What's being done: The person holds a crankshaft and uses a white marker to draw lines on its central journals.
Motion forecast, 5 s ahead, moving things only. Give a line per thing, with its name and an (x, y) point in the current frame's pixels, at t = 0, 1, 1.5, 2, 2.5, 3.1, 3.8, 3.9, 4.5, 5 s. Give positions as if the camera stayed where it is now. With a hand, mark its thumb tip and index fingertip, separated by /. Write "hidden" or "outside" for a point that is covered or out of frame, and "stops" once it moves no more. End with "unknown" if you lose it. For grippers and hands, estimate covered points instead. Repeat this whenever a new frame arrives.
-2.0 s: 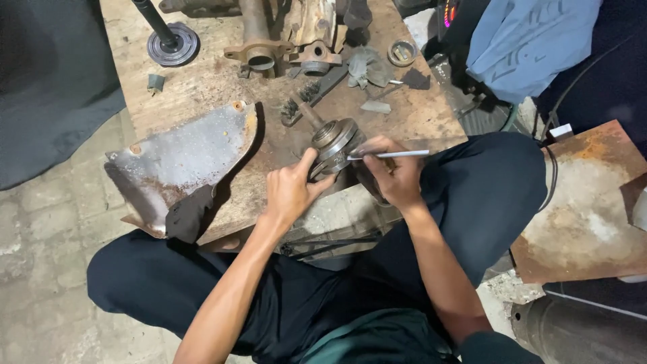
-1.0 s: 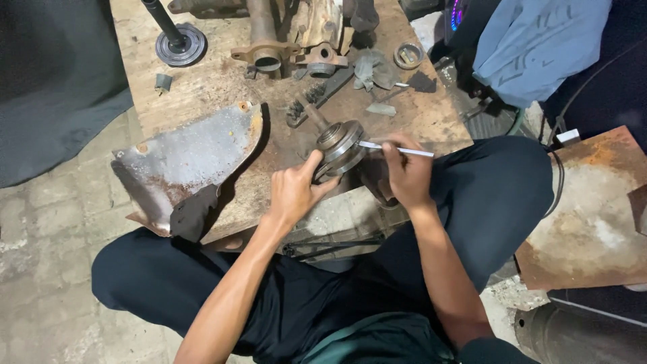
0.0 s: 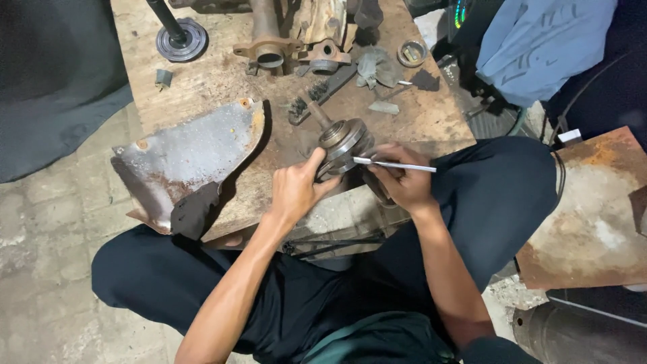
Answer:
thin silver-white marker tool: (394, 165) (398, 149) (403, 142) (400, 150) (401, 144) (401, 139) (402, 138) (399, 136) (397, 134) (398, 149)
right hand: (370, 165)/(375, 159) (369, 150)/(377, 154) (378, 142)/(382, 150) (376, 147)/(382, 157) (386, 140)/(383, 144) (389, 138)/(385, 145) (373, 136)/(376, 144) (375, 130)/(377, 136) (380, 129)/(383, 134) (378, 147)/(377, 150)

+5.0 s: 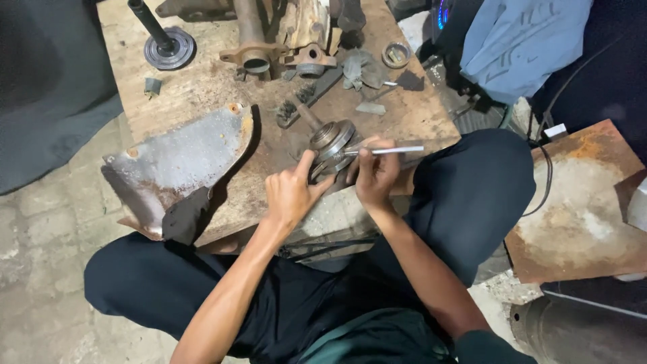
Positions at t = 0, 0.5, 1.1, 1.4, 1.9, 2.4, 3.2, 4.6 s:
thin silver-white marker tool: (385, 151) (390, 137) (387, 157) (390, 153) (383, 158) (390, 152) stops
right hand: (365, 149)/(365, 153) (371, 135)/(371, 138) (359, 153)/(360, 155) (369, 149)/(371, 152) (359, 153)/(362, 161) (373, 145)/(371, 155) (369, 150)/(368, 160) (371, 148)/(371, 150)

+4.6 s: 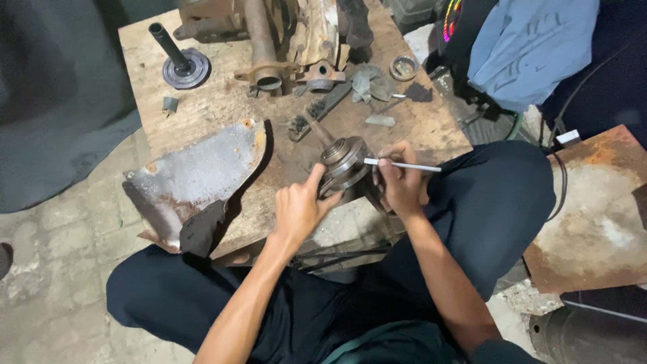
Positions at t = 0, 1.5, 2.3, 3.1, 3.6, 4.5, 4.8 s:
thin silver-white marker tool: (402, 165) (401, 154) (415, 156) (398, 162) (397, 150) (392, 158) (392, 160)
right hand: (381, 157)/(381, 159) (378, 160)/(379, 161) (396, 151)/(387, 151) (373, 162)/(377, 160) (381, 152)/(384, 156) (373, 157)/(377, 161) (378, 154)/(378, 157)

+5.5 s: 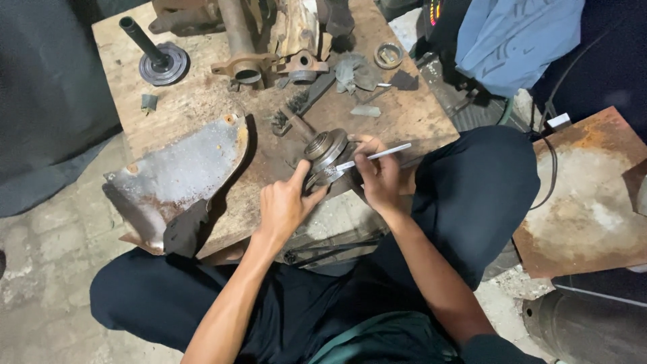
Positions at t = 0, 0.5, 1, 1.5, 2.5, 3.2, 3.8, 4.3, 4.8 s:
thin silver-white marker tool: (374, 156) (385, 151) (381, 154) (383, 154) (389, 150) (385, 145) (378, 155) (378, 149) (381, 145)
right hand: (355, 152)/(355, 157) (367, 144)/(366, 155) (369, 149)/(365, 157) (372, 146)/(367, 155) (381, 146)/(374, 152) (380, 142)/(369, 153) (369, 146)/(360, 160) (376, 148)/(363, 157) (380, 138)/(371, 151)

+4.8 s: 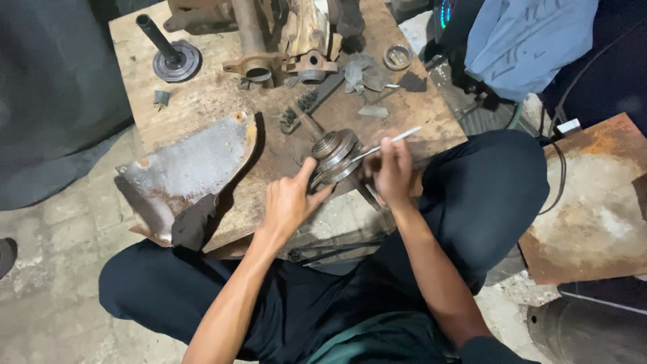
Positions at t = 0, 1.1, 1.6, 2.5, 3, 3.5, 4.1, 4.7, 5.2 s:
thin silver-white marker tool: (386, 145) (387, 157) (388, 147) (390, 167) (387, 179) (377, 190) (374, 195) (373, 196) (366, 208)
right hand: (386, 138)/(376, 151) (377, 153)/(373, 158) (380, 142)/(383, 138) (366, 160)/(364, 168) (370, 165)/(368, 173) (361, 166)/(361, 180) (362, 178)/(357, 185) (363, 178)/(356, 189) (357, 182)/(354, 202)

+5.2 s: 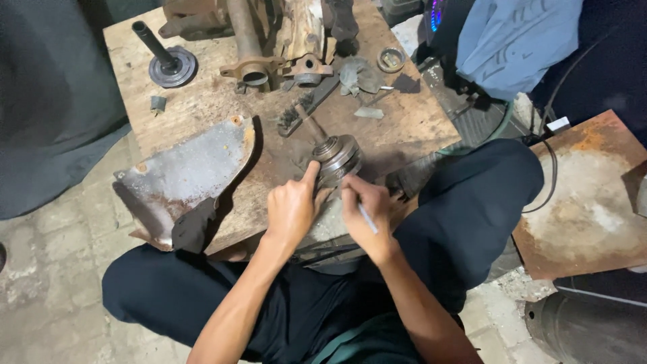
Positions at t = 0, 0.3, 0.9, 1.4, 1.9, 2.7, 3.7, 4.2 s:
steel crankshaft: (337, 159) (336, 158) (335, 160) (329, 154) (322, 151) (325, 151) (330, 152) (331, 154)
thin silver-white marker tool: (361, 209) (367, 183) (373, 178) (376, 177) (373, 167) (359, 171) (360, 166) (356, 178)
left hand: (332, 194)/(315, 166) (329, 193)/(315, 166) (328, 196)/(316, 167) (335, 188)/(309, 171) (334, 178)/(300, 163) (335, 181)/(311, 140) (335, 187)/(317, 144) (332, 189)/(319, 144)
right hand: (351, 184)/(349, 203) (353, 167)/(353, 184) (358, 167)/(346, 176) (362, 160)/(377, 154) (363, 155)/(362, 159) (351, 158)/(354, 171) (351, 153)/(358, 166) (349, 160)/(354, 173)

